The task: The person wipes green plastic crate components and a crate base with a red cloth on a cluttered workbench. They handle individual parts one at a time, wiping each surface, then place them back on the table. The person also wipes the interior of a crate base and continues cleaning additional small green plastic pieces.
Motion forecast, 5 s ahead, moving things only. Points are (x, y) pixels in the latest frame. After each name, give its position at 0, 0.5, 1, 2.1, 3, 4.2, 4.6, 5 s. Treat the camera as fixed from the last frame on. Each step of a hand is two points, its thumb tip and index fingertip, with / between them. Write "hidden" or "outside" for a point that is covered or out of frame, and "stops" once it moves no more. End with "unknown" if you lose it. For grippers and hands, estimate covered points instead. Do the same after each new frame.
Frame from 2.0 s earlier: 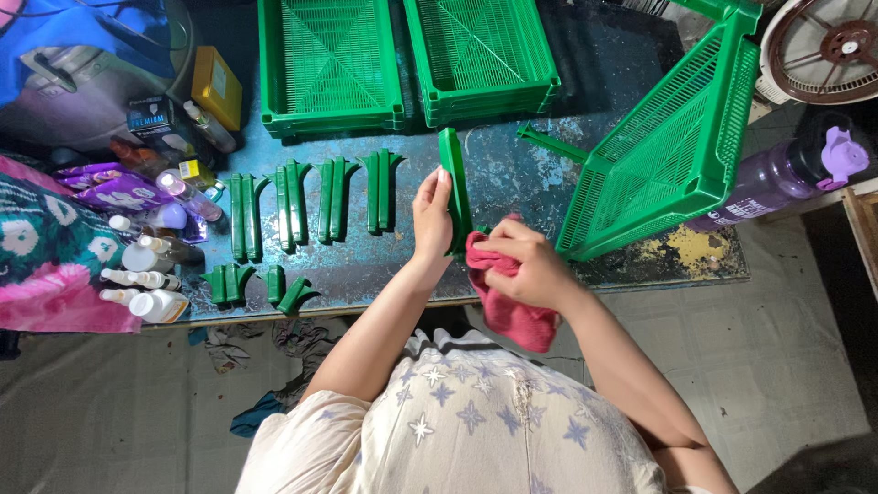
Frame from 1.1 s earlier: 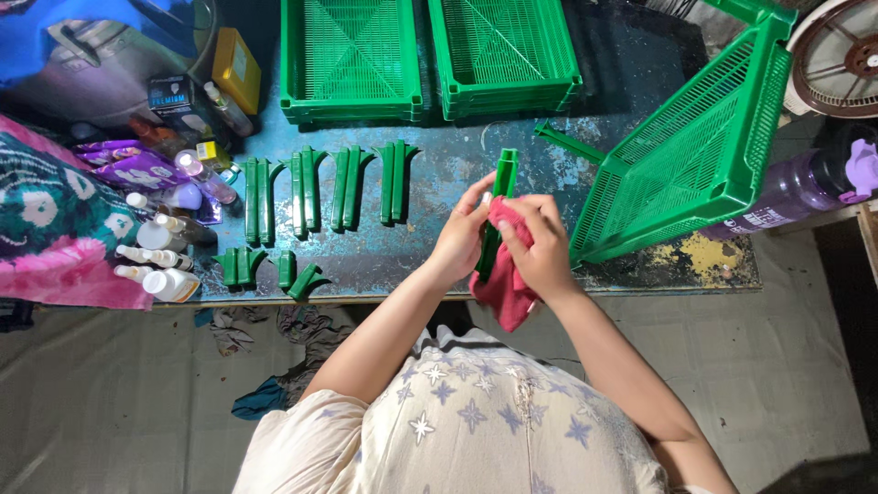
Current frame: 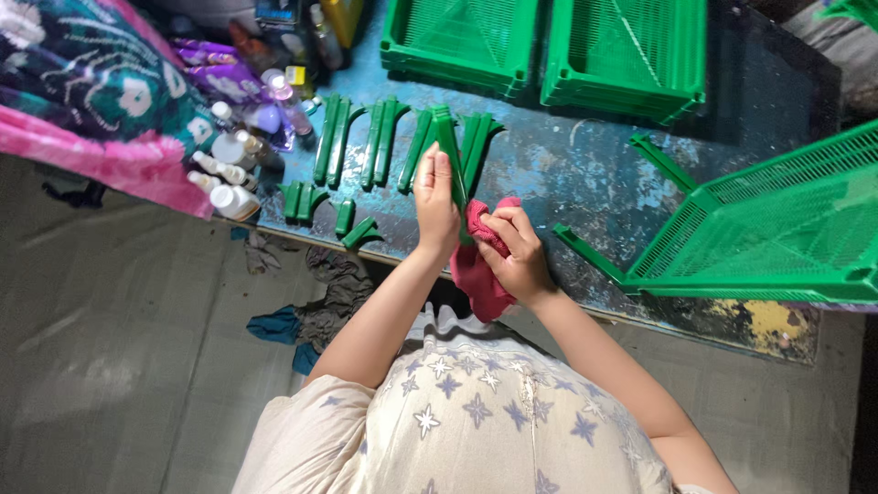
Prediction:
red cloth: (481, 272) (504, 228) (535, 194) stops
green plastic rack leg: (449, 158) (423, 176) (421, 224) (402, 214) hidden (400, 214) stops
pair of green plastic legs: (475, 148) (475, 148) (475, 148) (475, 148) (474, 123) (447, 101) (445, 108) (442, 134)
pair of green plastic legs: (417, 147) (417, 147) (417, 147) (417, 147) (420, 124) (412, 112) (407, 115) (406, 139)
left hand: (439, 155)/(451, 143) (424, 189)/(402, 171) (423, 244)/(398, 235) (403, 242)/(388, 235) (422, 179)/(408, 147) (407, 155)/(399, 128) (407, 158)/(396, 129) (455, 181)/(453, 146)
right hand: (481, 242)/(486, 218) (502, 214)/(503, 187) (457, 202)/(454, 185) (437, 226)/(430, 202) (462, 175)/(471, 129) (439, 162)/(428, 135) (440, 168)/(429, 135) (484, 193)/(486, 155)

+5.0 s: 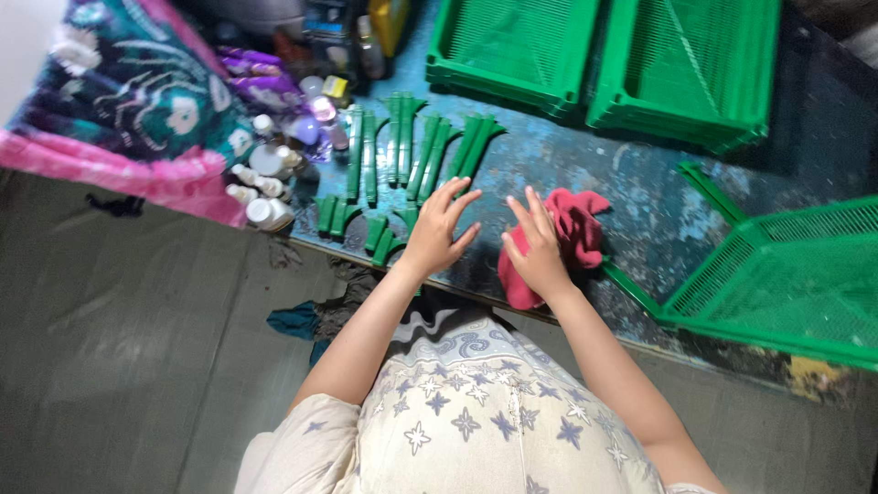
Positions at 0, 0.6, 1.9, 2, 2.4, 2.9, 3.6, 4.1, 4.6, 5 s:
green plastic rack leg: hidden hidden hidden hidden outside (777, 278) (738, 317) (728, 321) (747, 313) (725, 326)
green mesh tray with legs: (782, 281) (782, 281) outside outside (859, 289) (807, 277) (837, 285) (846, 278) (843, 285) (857, 288)
left hand: (476, 227)/(477, 193) (658, 295)/(692, 268) (802, 288)/(864, 258) (805, 287)/(868, 259) (806, 302)/(873, 286) (833, 341)/outside (740, 354)/(756, 318) (746, 360)/(733, 318) (758, 349)/(742, 306) (752, 361)/(725, 319)
right hand: (505, 238)/(511, 201) (819, 384)/(831, 375) outside outside (877, 345)/outside (722, 348)/(756, 363) (740, 354)/(785, 330) (754, 342)/(788, 351) stops

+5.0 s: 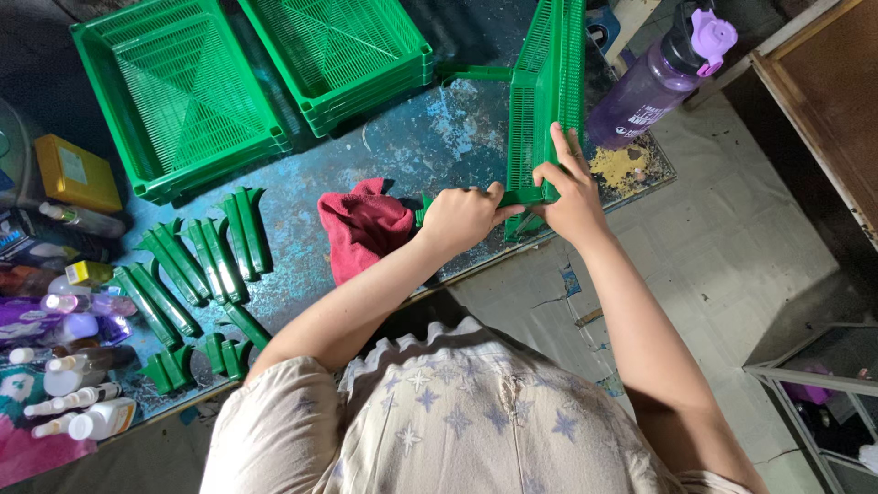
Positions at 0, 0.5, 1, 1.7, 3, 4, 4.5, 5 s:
red cloth: (364, 231) (364, 231) (364, 231) (354, 228) (311, 289) (337, 266) (331, 236) (345, 268)
green plastic rack leg: (487, 204) (489, 187) (468, 183) (351, 226) (367, 205) (384, 203) (395, 220) (378, 208)
green mesh tray with legs: (546, 110) (535, 119) (537, 117) (485, 129) stops
left hand: (520, 215)/(486, 199) (512, 204)/(489, 183) (467, 193)/(461, 190) (342, 218)/(354, 212) (355, 205)/(373, 197) (370, 202)/(378, 183) (390, 214)/(398, 197) (362, 207)/(369, 185)
right hand: (525, 196)/(543, 185) (528, 201)/(542, 187) (528, 201)/(542, 141) (399, 245)/(402, 227) (368, 230)/(372, 217) (411, 236)/(377, 223) (401, 187)/(379, 168) (396, 254)/(389, 242)

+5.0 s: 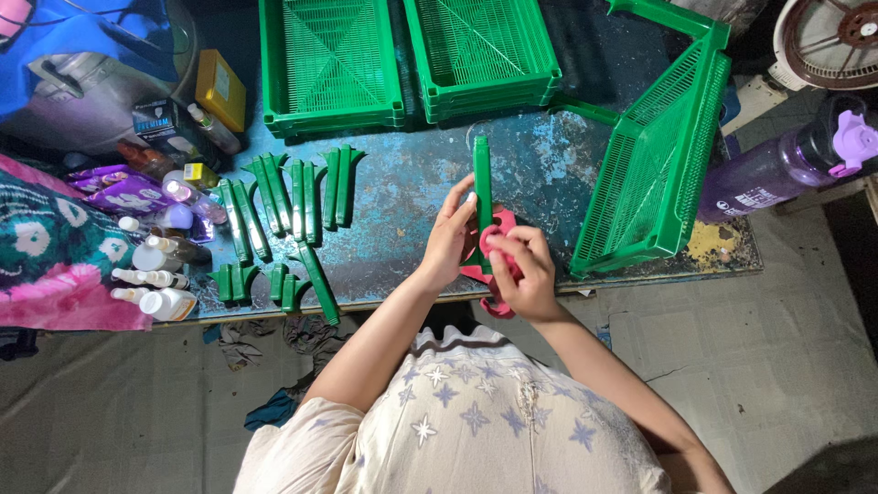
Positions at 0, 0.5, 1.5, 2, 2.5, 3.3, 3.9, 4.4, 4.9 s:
red cloth: (498, 258) (508, 244) (514, 247) (516, 242) (502, 238) (508, 241) (505, 244) (514, 252) (510, 238)
green plastic rack leg: (483, 203) (489, 214) (501, 215) (498, 217) (475, 196) (483, 196) (475, 188) (481, 202) (476, 199)
left hand: (471, 198)/(479, 179) (488, 206)/(498, 196) (490, 213)/(504, 201) (488, 212)/(501, 198) (463, 196)/(476, 182) (478, 194)/(491, 186) (463, 184)/(477, 168) (466, 192)/(484, 185) (461, 183)/(486, 185)
right hand: (495, 253)/(494, 239) (501, 192)/(503, 175) (506, 221)/(521, 206) (516, 212)/(519, 190) (489, 257)/(491, 228) (507, 260)/(488, 246) (484, 267)/(490, 230) (498, 262)/(514, 252) (484, 259)/(484, 245)

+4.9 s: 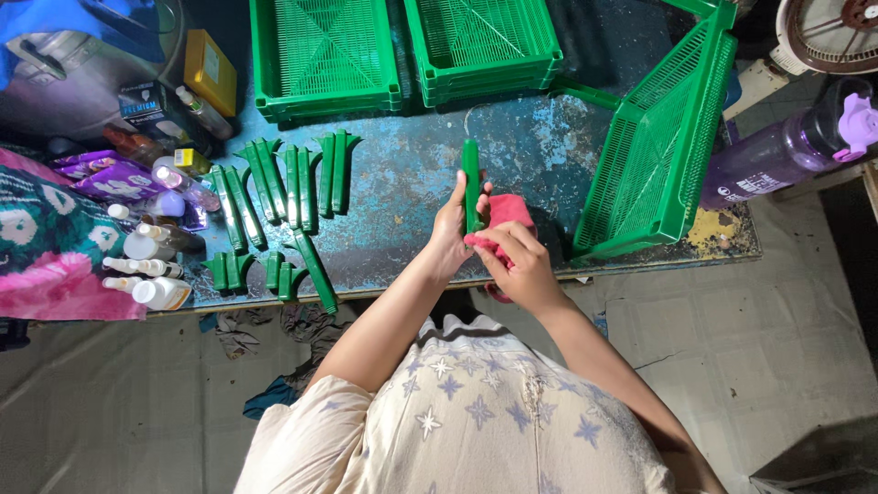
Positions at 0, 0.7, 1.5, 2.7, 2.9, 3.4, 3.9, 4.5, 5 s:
red cloth: (506, 226) (492, 259) (512, 231) (501, 219) (498, 218) (493, 191) (461, 231) (435, 216) (435, 216)
green plastic rack leg: (316, 270) (316, 270) (316, 270) (316, 270) (316, 270) (316, 270) (316, 270) (316, 270) (288, 239)
green plastic rack leg: (471, 188) (485, 188) (494, 201) (467, 180) (474, 186) (467, 218) (387, 224) (365, 249) (339, 246)
left hand: (455, 173)/(480, 174) (472, 178)/(490, 175) (493, 191)/(506, 170) (461, 177)/(457, 151) (458, 174)/(466, 155) (491, 216)/(482, 184) (406, 238)/(408, 206) (374, 261)/(386, 250) (346, 261)/(336, 239)
right hand: (480, 248)/(480, 234) (486, 240)/(490, 229) (506, 199)/(512, 192) (481, 240)/(481, 220) (487, 224)/(492, 207) (491, 173)/(499, 156) (446, 208)/(446, 190) (405, 257)/(397, 245) (388, 269)/(372, 254)

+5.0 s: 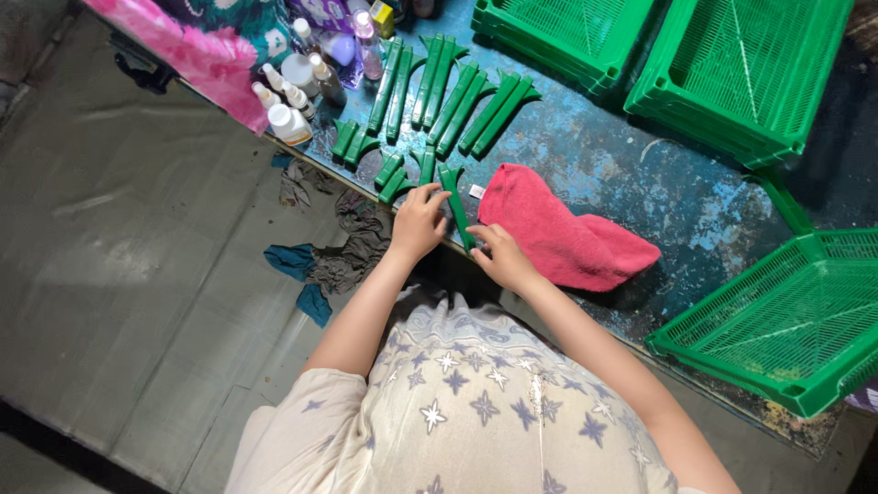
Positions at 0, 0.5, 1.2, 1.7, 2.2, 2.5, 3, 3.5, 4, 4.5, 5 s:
green plastic rack leg: (425, 176) (422, 184) (428, 187) (439, 215) stops
green plastic rack leg: (457, 210) (447, 202) (441, 195) (441, 220) stops
green mesh tray with legs: (785, 318) (785, 318) (785, 318) (785, 318) (785, 318) (783, 310) (835, 318) (870, 340) (833, 342) (874, 329) (870, 333)
left hand: (441, 217)/(448, 194) (421, 228)/(424, 202) (422, 227)/(419, 200) (487, 233)/(493, 199) (594, 266)/(620, 234) (619, 282)/(649, 254) (647, 293)/(687, 272) outside outside (872, 384)/(871, 318) (872, 384)/(873, 325)
right hand: (473, 253)/(469, 230) (446, 251)/(456, 200) (448, 247)/(443, 207) (523, 244)/(539, 207) (804, 321)/outside (790, 330)/outside (801, 356)/outside (752, 354)/(820, 385) (665, 341)/(732, 374) (824, 391)/outside (856, 361)/outside

